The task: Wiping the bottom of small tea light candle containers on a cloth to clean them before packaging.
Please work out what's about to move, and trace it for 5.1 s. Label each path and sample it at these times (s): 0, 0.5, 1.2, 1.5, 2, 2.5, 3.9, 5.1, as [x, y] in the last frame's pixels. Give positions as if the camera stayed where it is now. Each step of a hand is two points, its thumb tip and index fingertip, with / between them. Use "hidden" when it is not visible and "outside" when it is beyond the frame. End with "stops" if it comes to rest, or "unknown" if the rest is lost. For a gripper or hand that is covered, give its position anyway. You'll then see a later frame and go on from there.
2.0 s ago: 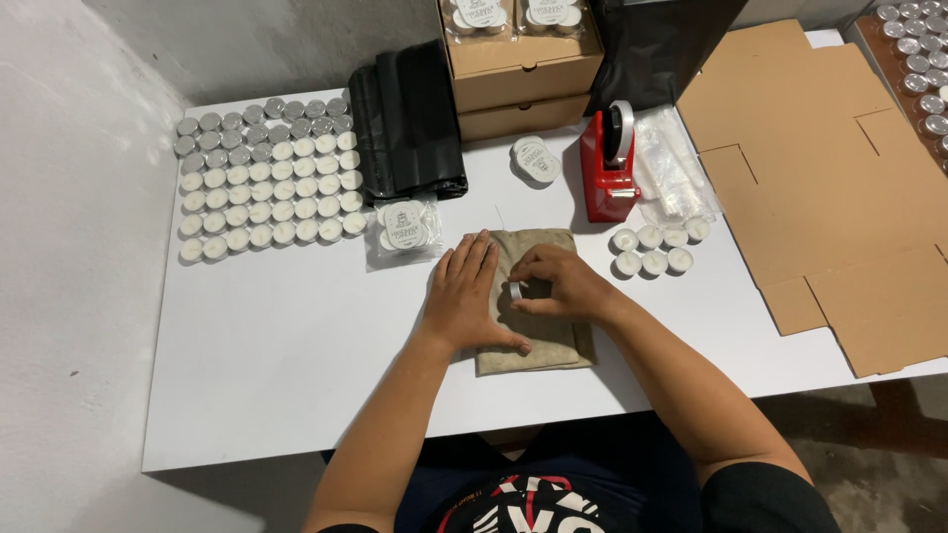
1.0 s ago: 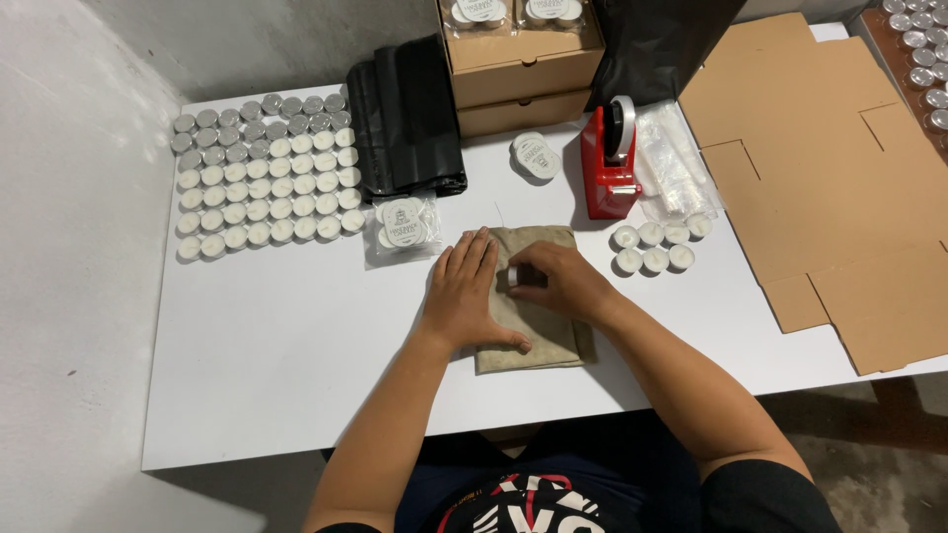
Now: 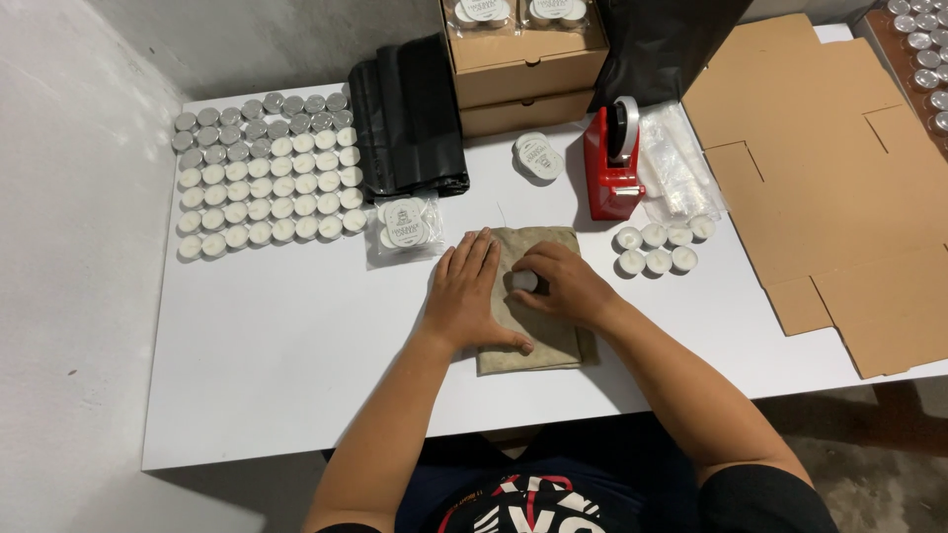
white tea light candle in metal cup: [524, 281] [528, 267] [535, 245] [517, 271] [514, 294] [516, 278] [515, 280] [515, 289]
right hand: [516, 292]/[514, 268] [527, 278]/[522, 257] [538, 262]/[525, 228] [520, 282]/[510, 257] [518, 309]/[502, 273] [521, 295]/[505, 264] [509, 293]/[506, 267] [509, 303]/[507, 279]

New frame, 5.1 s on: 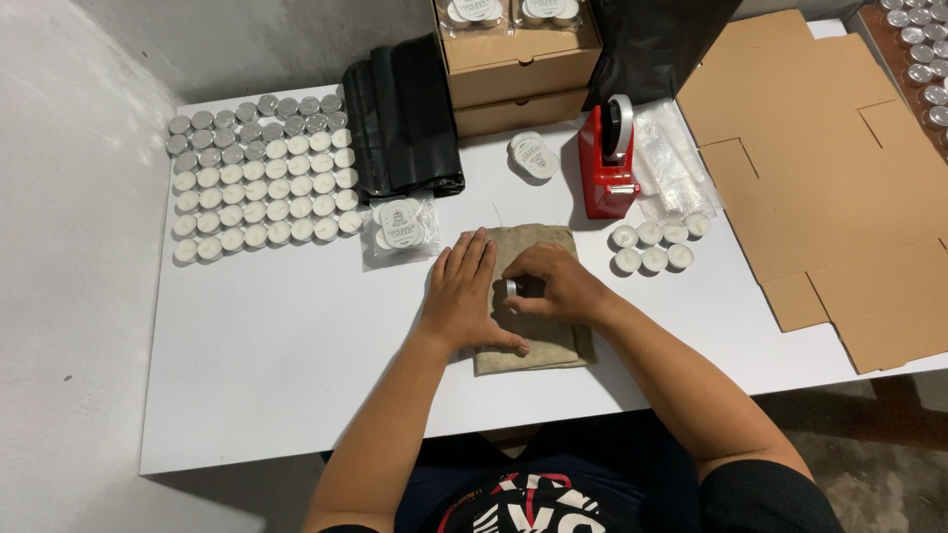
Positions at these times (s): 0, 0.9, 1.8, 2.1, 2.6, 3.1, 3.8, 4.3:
white tea light candle in metal cup: [511, 289] [510, 271] [510, 275] [508, 272] [508, 265] [516, 273] [517, 286] [517, 287]
right hand: [505, 303]/[503, 279] [514, 284]/[506, 256] [506, 282]/[504, 264] [513, 284]/[509, 256] [508, 279]/[505, 252] [519, 265]/[508, 243] [520, 301]/[507, 272] [519, 299]/[508, 278]

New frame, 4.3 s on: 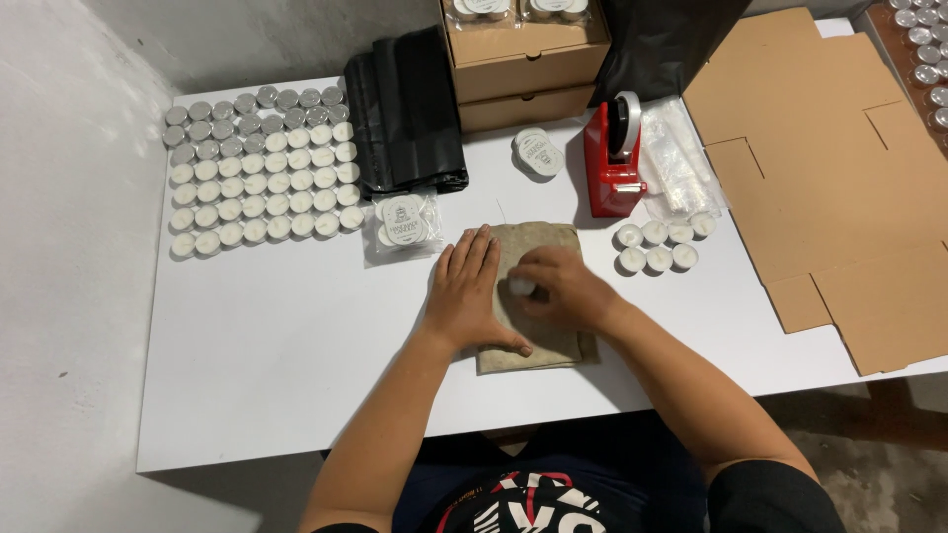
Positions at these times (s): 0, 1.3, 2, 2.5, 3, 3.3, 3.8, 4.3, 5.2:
white tea light candle in metal cup: [521, 286] [717, 257] [711, 250] stops
white tea light candle in metal cup: [351, 218] [351, 218] [351, 218] [351, 218] [352, 217] [347, 230] [366, 299] [368, 304] [387, 301]
white tea light candle in metal cup: [326, 224] [326, 224] [326, 224] [326, 224] [328, 224] [324, 234] [337, 297] [338, 300] [378, 310]
white tea light candle in metal cup: [302, 225] [302, 225] [302, 225] [302, 225] [303, 225] [306, 234] [328, 279] [349, 324] [369, 327]
left hand: [534, 355]/[497, 243] [537, 357]/[498, 246] [521, 338]/[494, 262] [371, 258]/[333, 224] [381, 258]/[345, 220] [385, 274]/[344, 233] [410, 364]/[361, 305] [331, 251]/[295, 227] [397, 317]/[382, 287]
right hand: [523, 298]/[512, 276] [711, 272]/[733, 239] [532, 322]/[535, 277] stops

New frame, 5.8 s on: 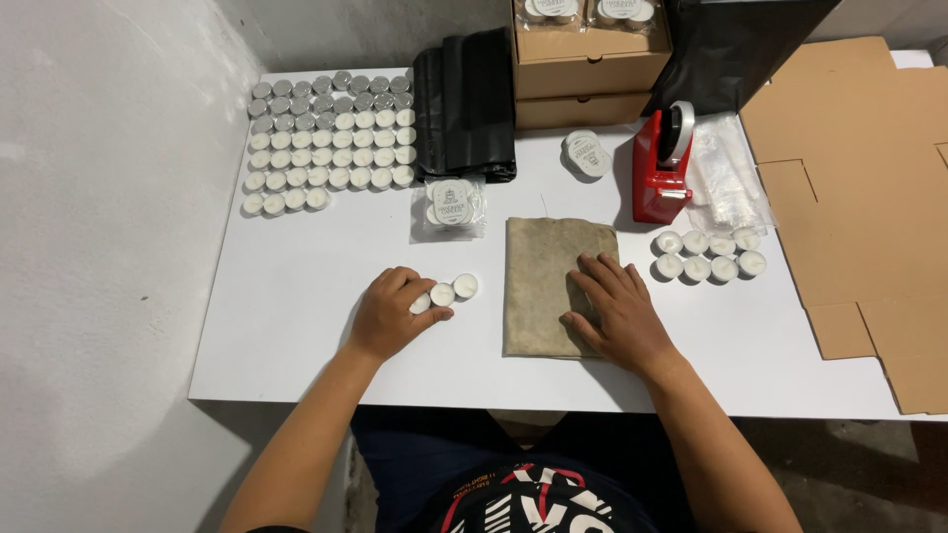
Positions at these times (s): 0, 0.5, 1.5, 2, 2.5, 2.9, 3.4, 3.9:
white tea light candle in metal cup: [465, 286] [465, 286] [465, 286] [545, 287] [547, 293] [546, 293] [549, 297] [553, 298]
left hand: [451, 312]/[430, 289] [469, 316]/[443, 268] [549, 333]/[530, 275] [544, 338]/[523, 264] stops
right hand: [565, 314]/[571, 274] [566, 315]/[571, 276] [567, 317]/[573, 277] [540, 301]/[540, 276] [545, 305]/[533, 281] [539, 307]/[535, 282] [547, 313]/[536, 293] [554, 317]/[536, 292]

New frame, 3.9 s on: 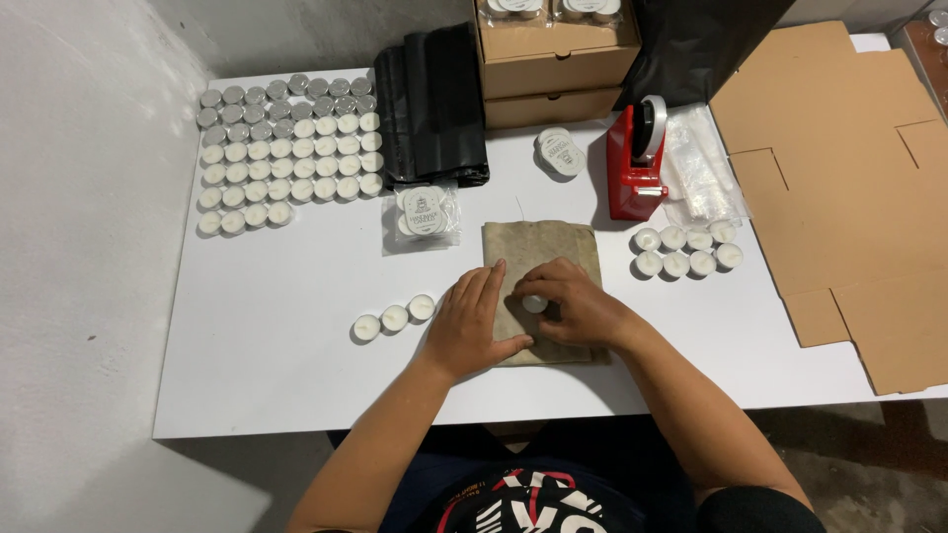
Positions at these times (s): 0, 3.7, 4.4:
left hand: [532, 343]/[501, 264] outside [542, 353]/[526, 259]

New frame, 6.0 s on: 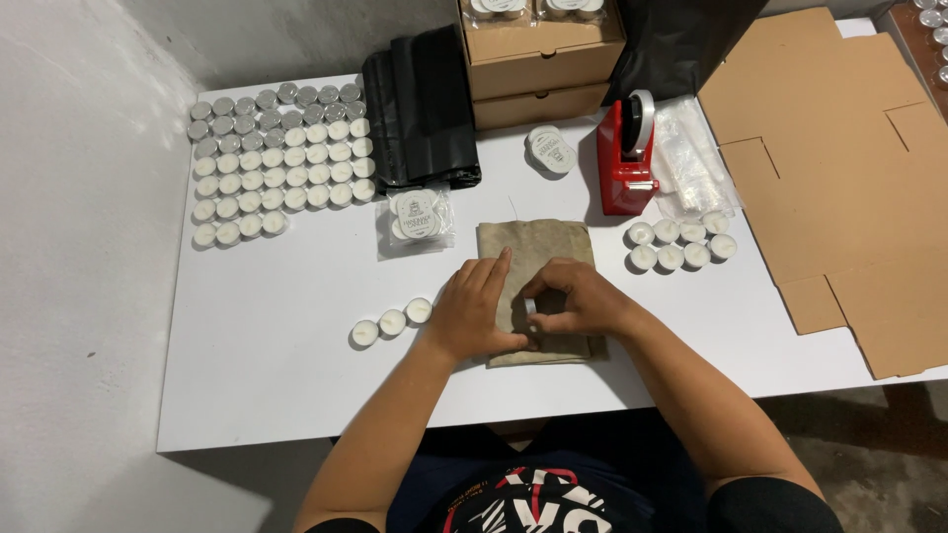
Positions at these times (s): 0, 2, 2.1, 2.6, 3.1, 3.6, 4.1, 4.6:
white tea light candle in metal cup: [530, 311] [527, 300] [526, 300] [529, 283] [529, 280] [533, 276] [531, 276] [528, 289]
right hand: [530, 320]/[528, 296] [522, 306]/[523, 284] [523, 307]/[521, 288] [526, 299]/[527, 274] [525, 298]/[525, 267] [532, 274]/[526, 263] [528, 286]/[525, 269] [523, 296]/[524, 274]

